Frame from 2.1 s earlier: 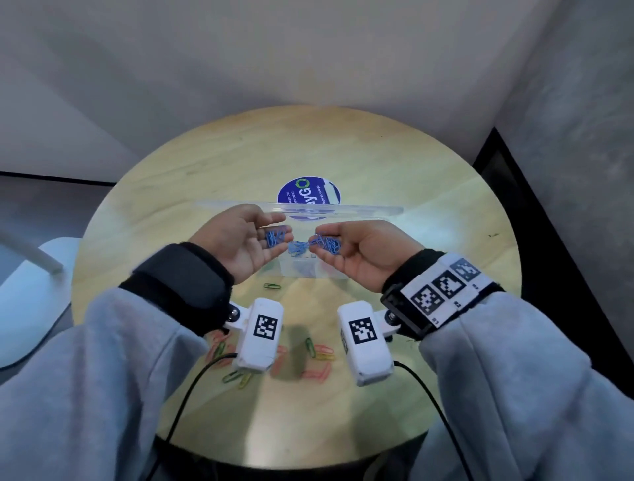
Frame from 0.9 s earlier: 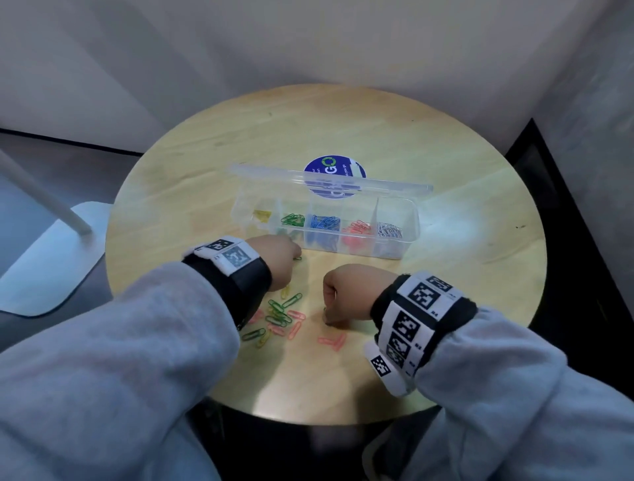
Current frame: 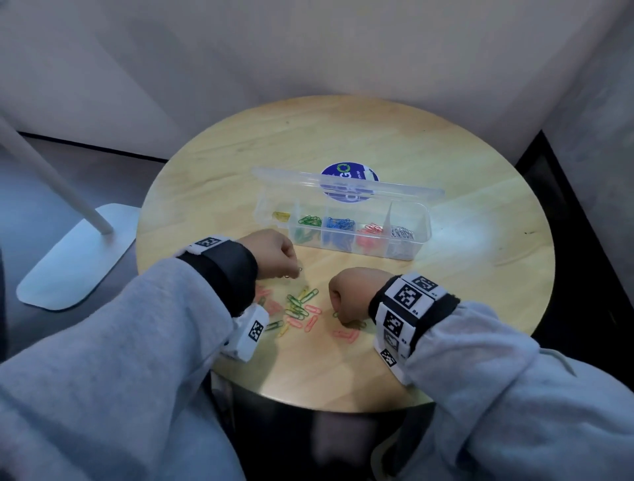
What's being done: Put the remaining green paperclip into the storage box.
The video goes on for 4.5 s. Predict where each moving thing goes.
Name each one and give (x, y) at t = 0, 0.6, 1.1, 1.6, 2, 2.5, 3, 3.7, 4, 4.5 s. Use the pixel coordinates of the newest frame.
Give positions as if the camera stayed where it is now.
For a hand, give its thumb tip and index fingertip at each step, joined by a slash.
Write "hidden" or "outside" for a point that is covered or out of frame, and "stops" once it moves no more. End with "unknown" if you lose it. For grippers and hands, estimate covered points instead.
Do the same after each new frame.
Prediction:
left hand: (296, 272)/(293, 272) (222, 241)/(231, 244) (232, 286)/(243, 282) (234, 289)/(241, 283) (243, 294)/(245, 284) (241, 292)/(241, 291) (265, 279)/(260, 262) (277, 307)/(271, 307) (275, 326)/(275, 321) (273, 301)/(263, 293)
right hand: (348, 312)/(344, 311) (343, 279)/(330, 278) (315, 285)/(314, 288) (311, 303)/(309, 289) (312, 300)/(314, 293) (323, 303)/(318, 304) (314, 296)/(310, 289) (295, 308)/(301, 303) (307, 312)/(306, 311) (304, 313)/(300, 310)

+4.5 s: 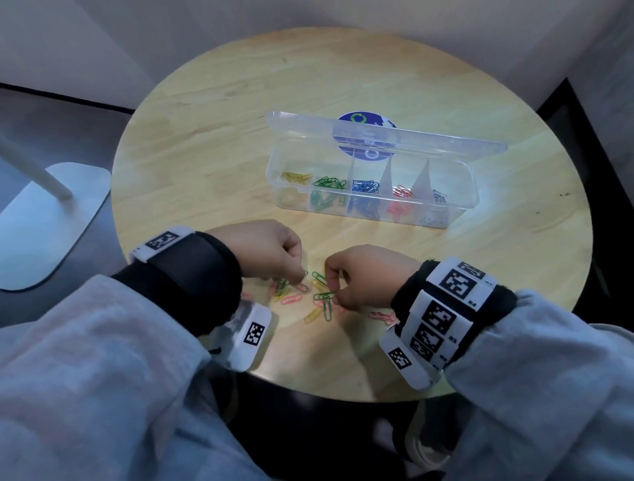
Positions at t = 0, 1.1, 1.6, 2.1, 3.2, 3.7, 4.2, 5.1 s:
bunch of green paperclips: hidden hidden hidden hidden (266, 223) (260, 213) (264, 214) (285, 206)
bunch of green paperclips: hidden (356, 270) (368, 260) (380, 250) hidden hidden hidden hidden
left hand: (302, 282)/(293, 274) (299, 259)/(299, 268) (280, 292)/(280, 281) (300, 288)/(292, 285) (286, 213)/(279, 208) (271, 207)/(260, 197) (278, 206)/(272, 198) (294, 166)/(306, 182)
right hand: (336, 293)/(331, 289) (347, 262)/(343, 260) (338, 310)/(325, 306) (355, 240)/(364, 240) (323, 287)/(318, 279) (329, 280)/(325, 273) (351, 279)/(340, 270) (374, 278)/(377, 274)

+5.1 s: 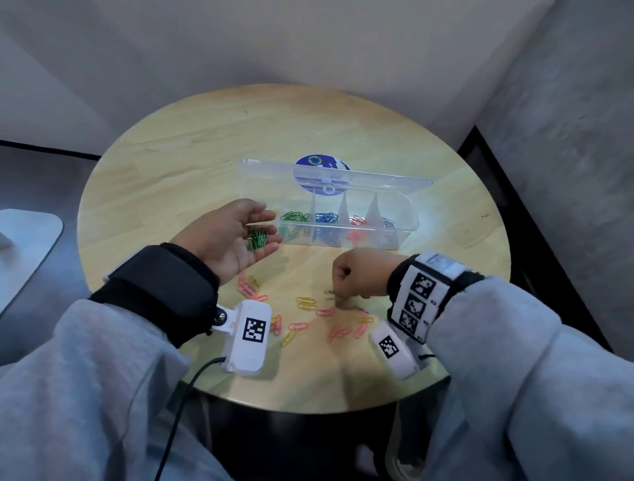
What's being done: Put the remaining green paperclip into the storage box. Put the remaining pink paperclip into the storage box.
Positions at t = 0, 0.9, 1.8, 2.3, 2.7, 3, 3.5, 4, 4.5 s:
bunch of green paperclips: (258, 239) (290, 208) hidden hidden hidden hidden hidden hidden hidden
left hand: (264, 204)/(276, 217) (285, 196)/(307, 189) (309, 196)/(320, 193) (326, 308)/(325, 297) (332, 324)/(323, 307) (342, 335)/(322, 307) (330, 310)/(322, 304) (334, 316)/(322, 310) (336, 287)/(336, 288)
right hand: (340, 297)/(342, 292) (366, 230)/(340, 213) (357, 225)/(349, 215) (394, 303)/(391, 297) (379, 321)/(381, 307) (356, 305)/(361, 300) (367, 313)/(368, 311) (380, 282)/(374, 278) (376, 317)/(376, 308)

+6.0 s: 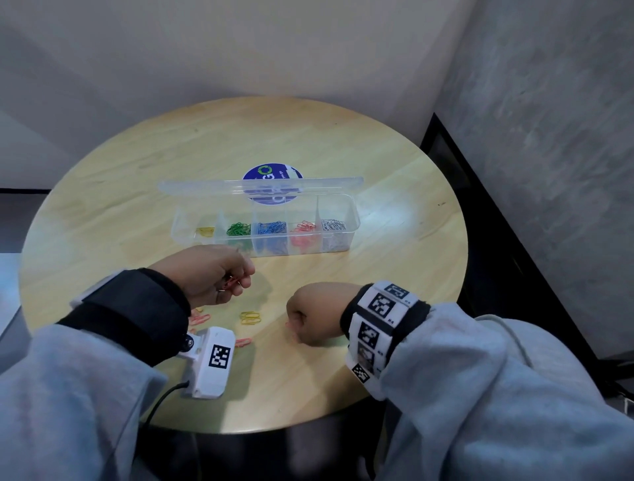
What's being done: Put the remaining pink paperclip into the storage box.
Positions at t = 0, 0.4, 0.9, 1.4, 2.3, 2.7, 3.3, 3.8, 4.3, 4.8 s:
bunch of pink paperclips: (233, 282) hidden hidden hidden hidden hidden hidden hidden hidden (172, 279)
left hand: (238, 272)/(250, 273) (239, 322)/(235, 314) (237, 334)/(238, 329) (226, 282)/(209, 267) (179, 290)/(166, 297) (183, 319)/(173, 302) (195, 316)/(183, 301) (188, 317)/(188, 307) (189, 309)/(189, 311) (167, 301)/(155, 284)
right hand: (296, 327)/(301, 334) (306, 290)/(291, 297) (287, 327)/(296, 318) (298, 312)/(302, 310) (216, 309)/(223, 305) (219, 351)/(212, 338) (229, 323)/(230, 315) (236, 319)/(238, 312) (244, 314)/(246, 306) (226, 317)/(221, 306)

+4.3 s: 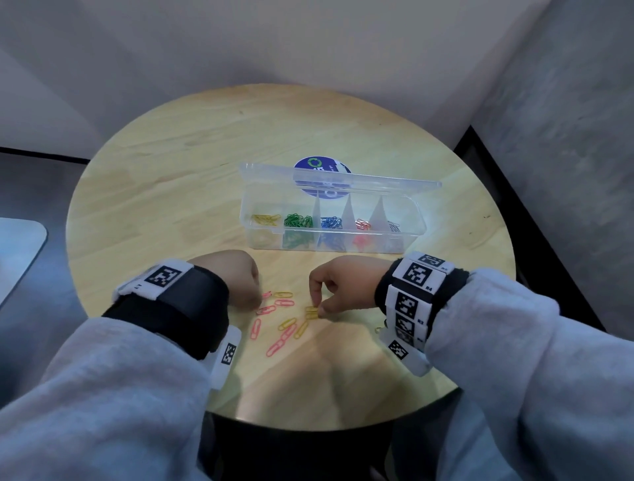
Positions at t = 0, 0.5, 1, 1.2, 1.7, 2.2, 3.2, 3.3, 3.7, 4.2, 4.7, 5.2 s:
bunch of pink paperclips: hidden (263, 266) (243, 247) (225, 263) (229, 275) hidden hidden hidden hidden (204, 240) (230, 253) hidden
bunch of pink paperclips: hidden hidden hidden hidden (314, 293) hidden hidden hidden (302, 293) (311, 297) (320, 301) (329, 305)
left hand: (255, 298)/(255, 300) (256, 288)/(246, 270) (234, 254)/(259, 249) (235, 255)/(250, 255) (237, 258)/(249, 257) (198, 269)/(234, 246) (225, 350)/(219, 338) (226, 344)/(222, 338) (236, 276)/(211, 267) (208, 233)/(223, 229) (232, 242)/(246, 242) (283, 334)/(263, 340)
right hand: (316, 308)/(314, 301) (294, 309)/(286, 298) (301, 313)/(298, 309) (292, 293)/(292, 286) (305, 283)/(300, 291) (247, 326)/(260, 304) (272, 319)/(275, 321) (277, 322)/(280, 320) (288, 292)/(273, 289) (242, 337)/(249, 321) (283, 305)/(293, 298) (317, 301)/(306, 306)

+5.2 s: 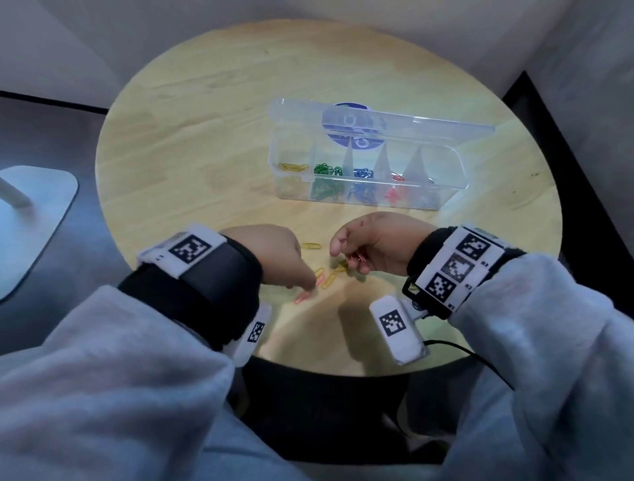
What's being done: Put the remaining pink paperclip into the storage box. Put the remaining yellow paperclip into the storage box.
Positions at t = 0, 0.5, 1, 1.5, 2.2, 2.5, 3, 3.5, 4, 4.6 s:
bunch of pink paperclips: hidden hidden hidden (276, 207) (304, 194) (324, 183) (383, 149) hidden hidden hidden
bunch of pink paperclips: (359, 257) (360, 260) hidden hidden (407, 237) (443, 210) (419, 161) hidden hidden hidden
left hand: (312, 282)/(292, 286) (299, 296)/(292, 288) (292, 232)/(275, 233) (284, 203)/(276, 192) (298, 178)/(329, 170) (307, 205)/(344, 168) (377, 158)/(394, 137) (408, 145)/(416, 137) (363, 198)/(373, 193) (321, 252)/(321, 244)
right hand: (347, 252)/(336, 255) (347, 250)/(340, 252) (311, 285)/(303, 277) (325, 281)/(326, 278) (394, 228)/(394, 216) (444, 213)/(427, 193) (427, 171)/(412, 147) (441, 170)/(437, 168) (410, 255)/(416, 247) (407, 280)/(408, 281)

